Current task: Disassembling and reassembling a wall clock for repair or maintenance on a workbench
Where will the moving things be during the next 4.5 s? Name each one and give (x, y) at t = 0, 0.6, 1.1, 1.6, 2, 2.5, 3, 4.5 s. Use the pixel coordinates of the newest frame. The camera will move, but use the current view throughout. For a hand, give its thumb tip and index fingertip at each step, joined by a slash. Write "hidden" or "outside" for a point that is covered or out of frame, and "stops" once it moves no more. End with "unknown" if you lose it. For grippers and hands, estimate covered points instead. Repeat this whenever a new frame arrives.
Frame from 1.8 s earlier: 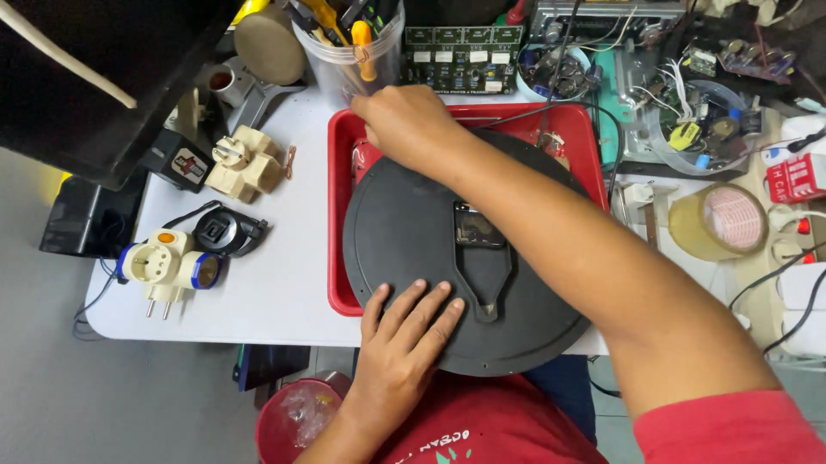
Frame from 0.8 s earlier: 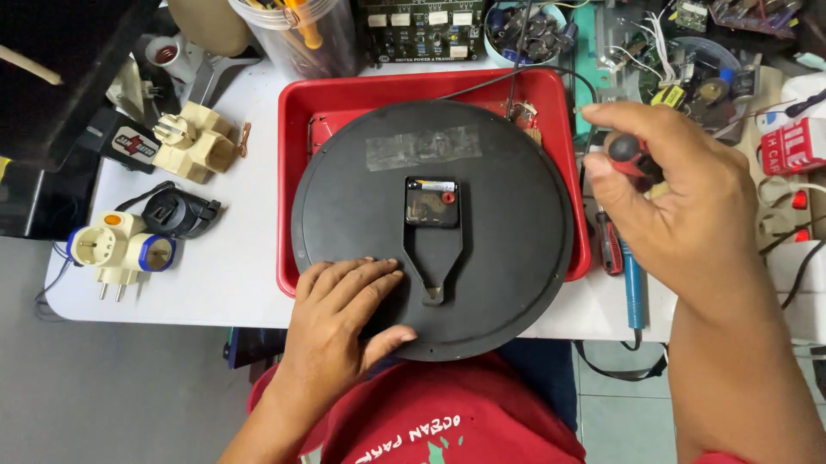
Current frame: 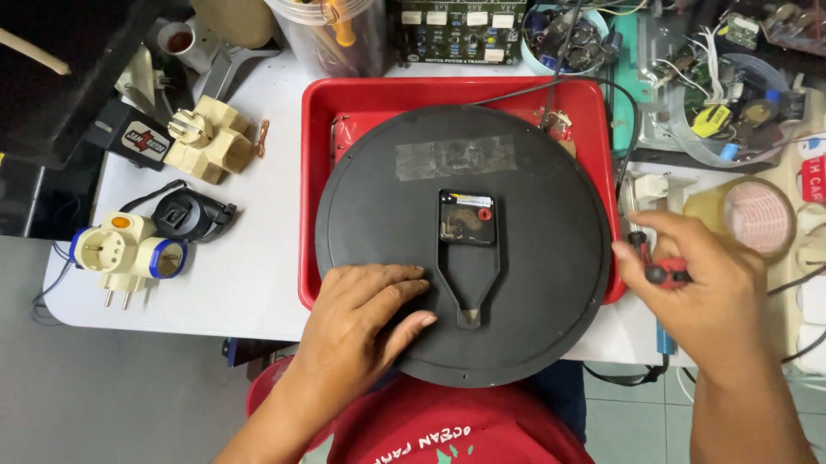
red and black screwdriver: (661, 269) (681, 313) (673, 323) (674, 306) (646, 256) (613, 198) (581, 143) (507, 122)
left hand: (435, 314)/(423, 286) (425, 298)/(419, 276) (433, 301)/(425, 279) (435, 307)/(429, 285) (436, 311)/(429, 291) (446, 392)/(426, 299) (449, 392)/(425, 295) (446, 386)/(427, 292)
right hand: (625, 247)/(635, 221) (654, 280)/(653, 271) (648, 287)/(644, 279) (628, 291)/(629, 262) (609, 239)/(571, 214) (501, 198)/(492, 186) (460, 201)/(462, 198) (425, 207)/(449, 201)

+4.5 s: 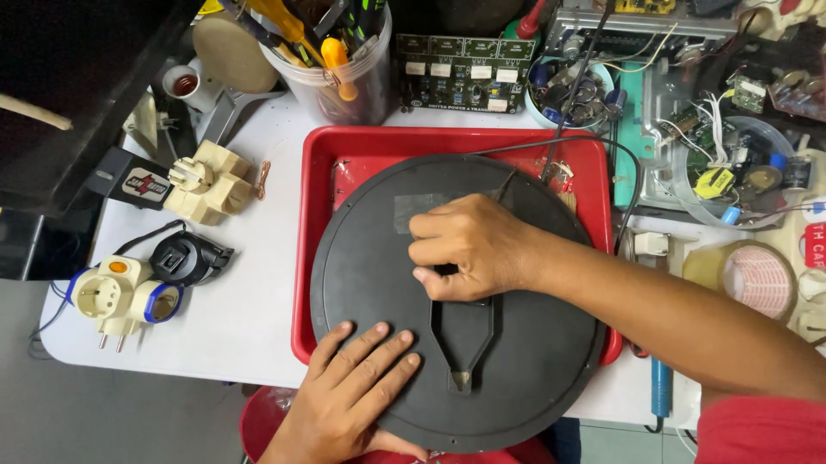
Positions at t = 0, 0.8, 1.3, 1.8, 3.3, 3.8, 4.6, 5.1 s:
wall clock body with black back and white dial: (458, 303) (458, 303) (458, 303) (458, 303) (458, 303) (458, 303) (455, 308) (489, 246)
red and black screwdriver: (503, 189) (574, 208) (579, 209) (595, 211) hidden hidden hidden hidden
left hand: (432, 457)/(417, 356) (434, 463)/(413, 360) outside/(413, 362) outside/(412, 364) outside/(410, 366) (434, 460)/(405, 361) (404, 424)/(274, 389) (405, 440)/(283, 408)
right hand: (418, 270)/(443, 263) (462, 264)/(455, 261) (447, 263)/(455, 260) (463, 256)/(472, 261) (365, 161)/(371, 144) (461, 418)/(475, 381) (464, 392)/(460, 361) (524, 303)/(524, 299)

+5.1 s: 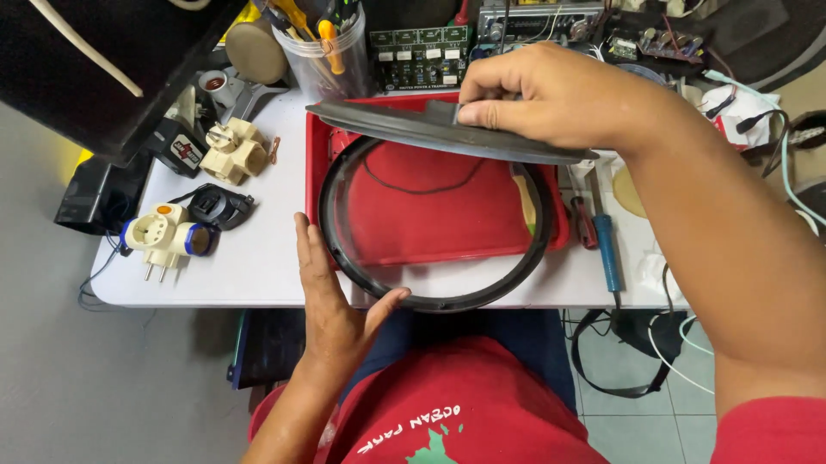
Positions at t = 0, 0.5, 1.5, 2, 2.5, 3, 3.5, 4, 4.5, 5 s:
wall clock body with black back and white dial: (449, 131) (465, 109) (519, 79) (476, 153) (485, 152) (473, 169) (453, 222) (452, 224) (450, 222) (451, 203)
left hand: (405, 288)/(312, 230) (410, 281)/(327, 221) (338, 87)/(355, 89) (348, 64)/(358, 68) (359, 76)/(374, 80) (351, 91)/(363, 90) (372, 134)/(373, 123) (379, 140)/(376, 128) (379, 146)/(372, 125) (389, 210)/(398, 190)
right hand: (465, 118)/(468, 128) (481, 79)/(485, 101) unknown

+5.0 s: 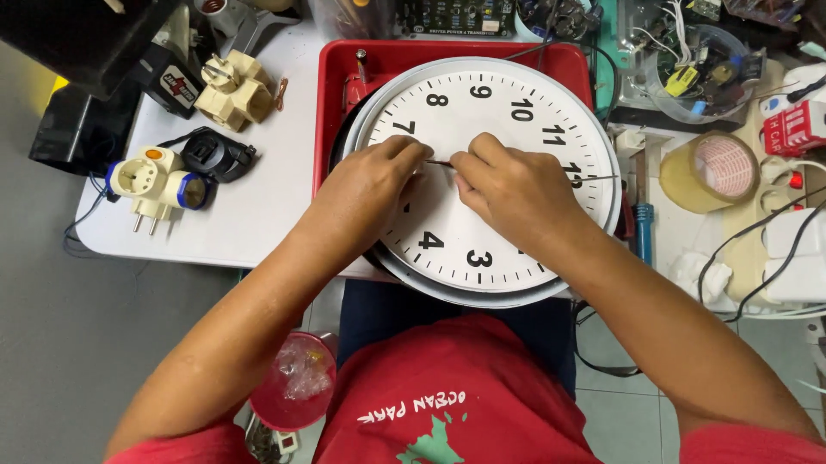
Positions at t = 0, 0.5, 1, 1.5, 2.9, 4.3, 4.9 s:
red and black screwdriver: (591, 179) (679, 259) (777, 349) (712, 369) (409, 238) (381, 177) (377, 123)
screwdriver with dark red and black handle: (627, 213) (627, 213) (627, 213) (627, 213) (627, 213) (645, 204) (487, 209)
left hand: (410, 182)/(424, 160) (419, 186)/(424, 148) (423, 187)/(416, 135) (343, 138)/(335, 120) (397, 263)/(415, 270) (377, 192)/(377, 173) (377, 133)/(375, 120)
right hand: (461, 171)/(460, 163) (601, 127)/(567, 97) (794, 317)/(810, 270) (709, 326)/(723, 279) (621, 229)/(635, 217) (635, 213)/(649, 182) (488, 212)/(505, 212)

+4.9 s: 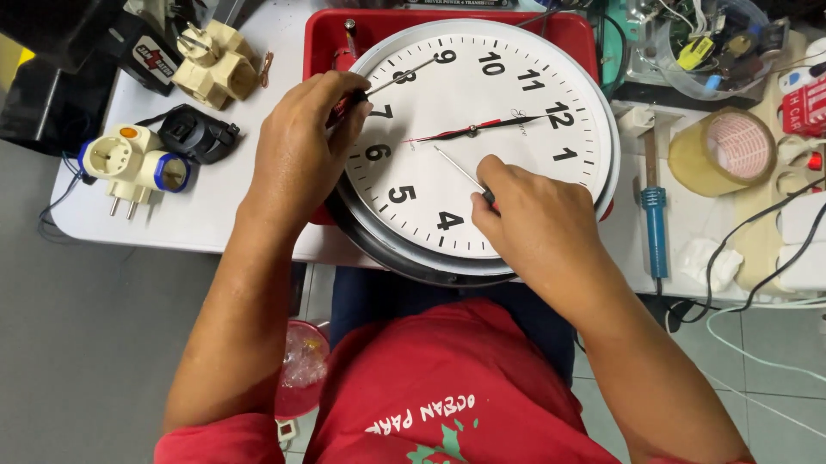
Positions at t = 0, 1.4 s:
screwdriver with dark red and black handle: (483, 191) (455, 155)
right hand: (485, 195)/(503, 195) (483, 170)/(484, 176)

